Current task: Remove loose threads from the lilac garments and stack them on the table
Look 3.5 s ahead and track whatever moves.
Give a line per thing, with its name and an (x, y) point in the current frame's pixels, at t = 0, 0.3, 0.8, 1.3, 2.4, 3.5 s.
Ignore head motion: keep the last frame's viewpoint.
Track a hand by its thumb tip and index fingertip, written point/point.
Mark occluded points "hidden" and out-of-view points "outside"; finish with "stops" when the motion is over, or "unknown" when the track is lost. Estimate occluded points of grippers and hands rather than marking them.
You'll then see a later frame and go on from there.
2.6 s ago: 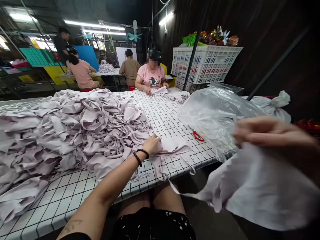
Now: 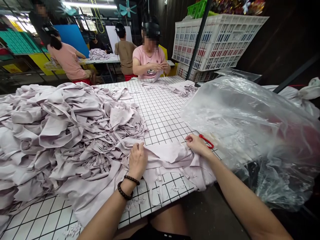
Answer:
lilac strappy garment: (200, 173) (199, 173) (199, 174) (203, 170) (236, 207) (207, 177)
lilac strappy garment: (167, 157) (165, 158) (163, 158) (164, 158) (172, 181) (168, 177)
left hand: (144, 151)/(144, 143) (144, 150)/(141, 146) (143, 150)/(141, 150) (141, 148)/(140, 149) (120, 170)/(124, 166) (145, 166)/(144, 158)
right hand: (188, 144)/(186, 141) (182, 146)/(184, 142) (183, 147)/(180, 141) (185, 148)/(183, 146) (222, 175)/(214, 162) (191, 155)/(191, 154)

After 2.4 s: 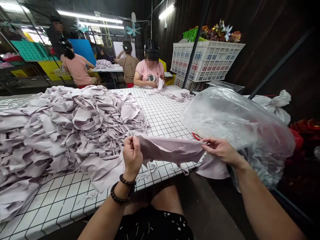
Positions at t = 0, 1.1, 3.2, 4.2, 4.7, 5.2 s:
lilac strappy garment: (213, 167) (198, 162) hidden (156, 184) (148, 158) (143, 141)
lilac strappy garment: (170, 150) (167, 160) (166, 155) (120, 182) (124, 154) (127, 133)
left hand: (136, 138)/(138, 139) (148, 150)/(147, 145) (141, 156)/(132, 155) (109, 166)/(111, 167) unknown
right hand: (203, 146)/(199, 142) (185, 145)/(185, 144) unknown

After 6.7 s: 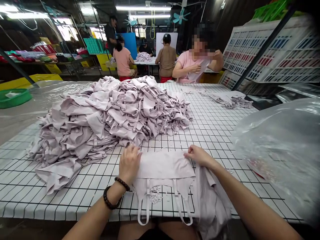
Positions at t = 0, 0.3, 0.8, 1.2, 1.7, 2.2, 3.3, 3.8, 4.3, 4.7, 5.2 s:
lilac strappy garment: (212, 200) (220, 197) outside hidden outside outside (175, 235) (178, 226) (182, 227) (164, 175) (162, 170)
left hand: (142, 154)/(142, 149) (184, 175)/(183, 160) (246, 235)/(234, 225) outside outside outside (122, 224)/(123, 213) (134, 196)/(135, 191) (112, 213)/(119, 207) (130, 157)/(132, 159) (135, 152)/(134, 155)
right hand: (185, 154)/(190, 155) (206, 163)/(204, 158) outside/(282, 227) unknown

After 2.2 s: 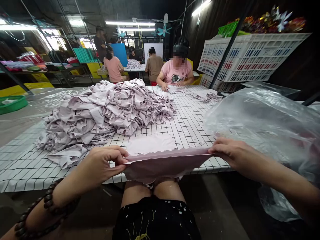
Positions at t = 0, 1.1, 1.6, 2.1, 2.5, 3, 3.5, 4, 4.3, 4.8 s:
lilac strappy garment: (166, 165) (157, 167) (161, 167) (162, 163) (153, 147) (153, 148) (149, 147) (151, 148) (152, 146) (149, 148)
left hand: (126, 163)/(122, 169) (124, 162)/(125, 161) (131, 156)/(132, 157) (118, 160)/(121, 162) (127, 136)/(128, 139) (131, 136)/(129, 139) (171, 154)/(171, 145) (174, 160)/(173, 146) unknown
right hand: (213, 152)/(211, 158) (188, 162)/(192, 162) (182, 159)/(189, 157) (195, 153)/(196, 151) (171, 131)/(173, 133) (168, 133)/(170, 135) (178, 180)/(178, 178) (188, 190)/(183, 187) (202, 194)/(196, 182) (183, 162)/(186, 163)

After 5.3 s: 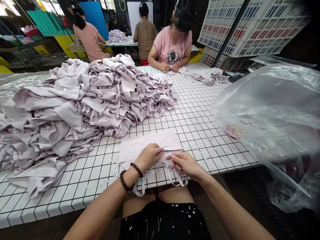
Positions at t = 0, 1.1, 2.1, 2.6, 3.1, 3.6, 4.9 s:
lilac strappy garment: (150, 149) (146, 148) (143, 148) (144, 148) (146, 148) (155, 148) (148, 160)
left hand: (163, 152)/(164, 151) (163, 152)/(162, 153) (163, 151)/(161, 154) (163, 152)/(161, 155) (159, 150)/(162, 148) (135, 139)/(133, 134) (133, 199)/(138, 203)
right hand: (170, 155)/(168, 160) (163, 153)/(164, 156) (162, 151)/(164, 156) (163, 149)/(163, 155) (171, 133)/(171, 133) (172, 130)/(171, 129) (156, 218)/(151, 212)

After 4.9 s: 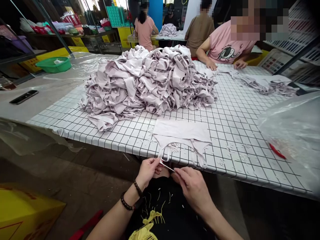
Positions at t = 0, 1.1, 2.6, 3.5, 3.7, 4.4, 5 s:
lilac strappy garment: (181, 134) (180, 125) (177, 124) (177, 124) (177, 124) (177, 121) (183, 125)
left hand: (162, 157)/(162, 163) (166, 135)/(168, 134) (167, 132)/(167, 133) (169, 132)/(171, 132) (169, 132)/(170, 133) (166, 130)/(170, 128) (169, 131)/(167, 118)
right hand: (179, 174)/(174, 170) (169, 133)/(171, 138) (170, 132)/(171, 136) (172, 132)/(172, 135) (171, 132)/(172, 135) (178, 131)/(177, 135) (203, 123)/(207, 122)

